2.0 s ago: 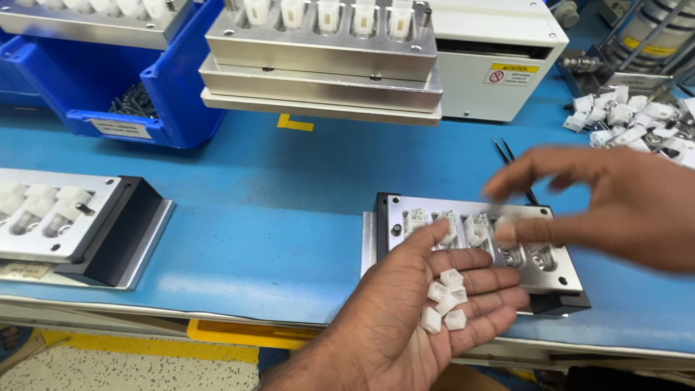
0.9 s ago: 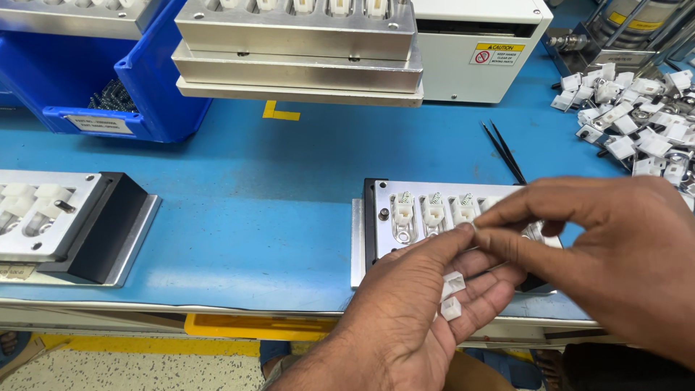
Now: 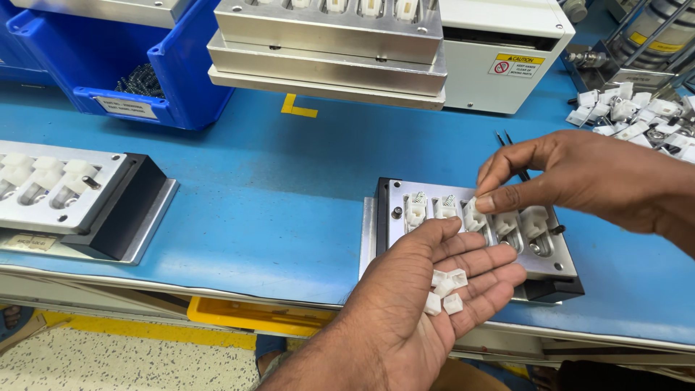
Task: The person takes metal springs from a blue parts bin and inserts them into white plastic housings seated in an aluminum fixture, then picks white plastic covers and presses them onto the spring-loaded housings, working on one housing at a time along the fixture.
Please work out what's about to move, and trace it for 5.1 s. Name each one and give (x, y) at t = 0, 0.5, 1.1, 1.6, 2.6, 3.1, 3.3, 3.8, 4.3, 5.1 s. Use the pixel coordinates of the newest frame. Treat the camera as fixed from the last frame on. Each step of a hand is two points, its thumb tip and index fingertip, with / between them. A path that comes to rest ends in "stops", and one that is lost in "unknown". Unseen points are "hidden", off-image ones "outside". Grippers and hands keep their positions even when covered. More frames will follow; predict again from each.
handful of white plastic covers: (445, 291) (442, 290) (435, 286) (425, 298) (421, 293) (412, 301) (416, 292) (408, 290) (401, 295) (401, 293)
white plastic cover: hidden hidden (471, 225) (446, 207) stops
white plastic cover: hidden hidden hidden hidden hidden (422, 281) (438, 221) (430, 207) (417, 202) (424, 206)
left hand: (443, 223)/(479, 245) (435, 212)/(480, 242) (428, 198)/(480, 240) (426, 213)/(468, 251) (392, 186)/(467, 234) (389, 181)/(470, 226) (405, 203)/(451, 229) (407, 204)/(448, 236) (398, 204)/(438, 241) (397, 199)/(439, 239)
right hand: (486, 208)/(495, 205) (477, 206)/(495, 199) (478, 247)/(475, 238) (467, 205)/(465, 196) (449, 235)/(452, 212) (435, 286)/(437, 276) (456, 247)/(455, 237) (457, 228)/(448, 220) (435, 208)/(433, 197) (430, 201)/(452, 193)

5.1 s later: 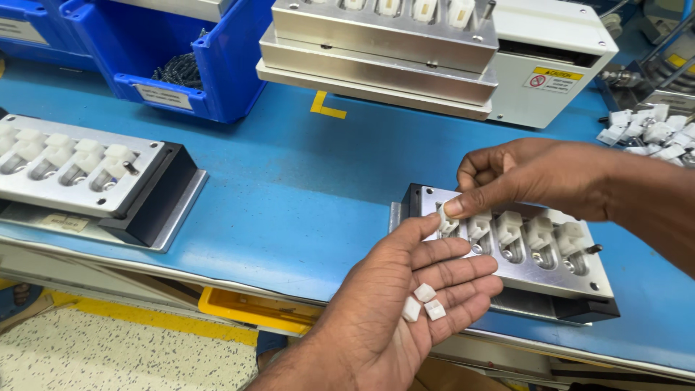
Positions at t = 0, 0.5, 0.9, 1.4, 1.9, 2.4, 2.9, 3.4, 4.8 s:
handful of white plastic covers: (424, 302) (419, 293) (423, 278) (400, 244) (343, 185) (359, 176) hidden hidden hidden
white plastic cover: hidden (427, 275) (437, 211) (489, 80) (492, 9) (479, 9) outside stops
white plastic cover: hidden hidden hidden hidden hidden hidden (389, 144) (407, 160) (474, 18)
left hand: (428, 206)/(464, 250) (388, 173)/(466, 227) (424, 206)/(451, 223) (390, 179)/(412, 191) (339, 155)/(358, 168) (356, 147)/(377, 161) (382, 122)/(401, 157) (390, 138)/(417, 154) (350, 170)/(363, 176)
right hand: (454, 211)/(476, 204) (430, 286)/(427, 278) (454, 223)/(450, 221) (508, 98)/(505, 86) (528, 7)/(527, 1) (545, 16)/(518, 15) (453, 98)/(473, 46) (410, 181)/(423, 162) (492, 8)/(489, 5)

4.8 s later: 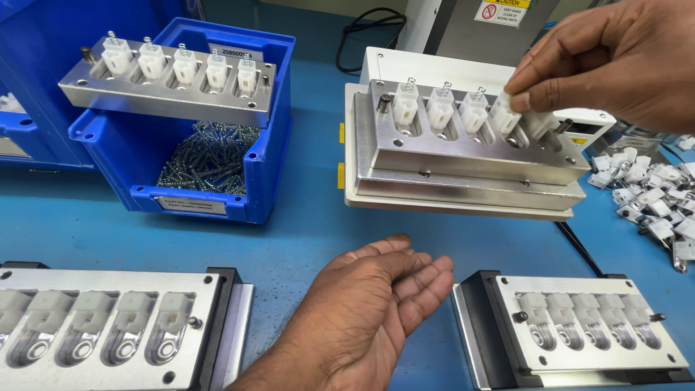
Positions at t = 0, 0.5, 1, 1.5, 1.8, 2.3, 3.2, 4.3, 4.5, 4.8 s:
white plastic cover: hidden hidden hidden (468, 280) (508, 80) (482, 102) (475, 110) stops
left hand: (404, 256)/(402, 250) (417, 232)/(422, 239) (434, 217)/(431, 220) (465, 258)/(457, 251) (441, 234)/(456, 246) (397, 223)/(405, 221) (124, 53)/(143, 38) (107, 103)/(115, 104) (112, 106)/(121, 108) (112, 96)/(121, 98)
right hand: (521, 96)/(514, 91) (554, 130)/(528, 116) (535, 125)/(533, 126) (496, 276)/(497, 255) (526, 85)/(527, 70) (509, 93)/(503, 87) (524, 117)/(523, 106) (527, 99)/(546, 99) (542, 108)/(558, 108) (578, 119)/(587, 117)

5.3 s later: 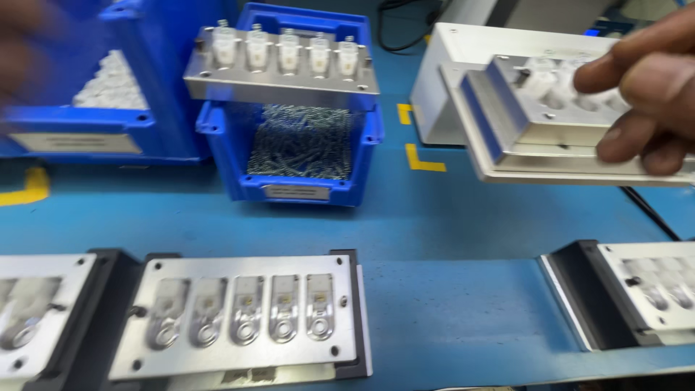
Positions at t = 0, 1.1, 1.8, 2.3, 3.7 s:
handful of white plastic covers: hidden (524, 247) (448, 260) (441, 249) (428, 222)
white plastic cover: hidden (555, 152) (546, 63) (550, 76) (571, 78)
white plastic cover: hidden hidden (457, 225) (451, 210) (566, 43)
left hand: outside (544, 136)/(561, 190) (453, 199)/(473, 214) (451, 190)/(467, 203) (439, 156)/(459, 166)
right hand: (641, 68)/(611, 45) (576, 158)/(576, 137) (572, 56)/(566, 51) (573, 64)/(568, 60) (577, 47)/(573, 39)

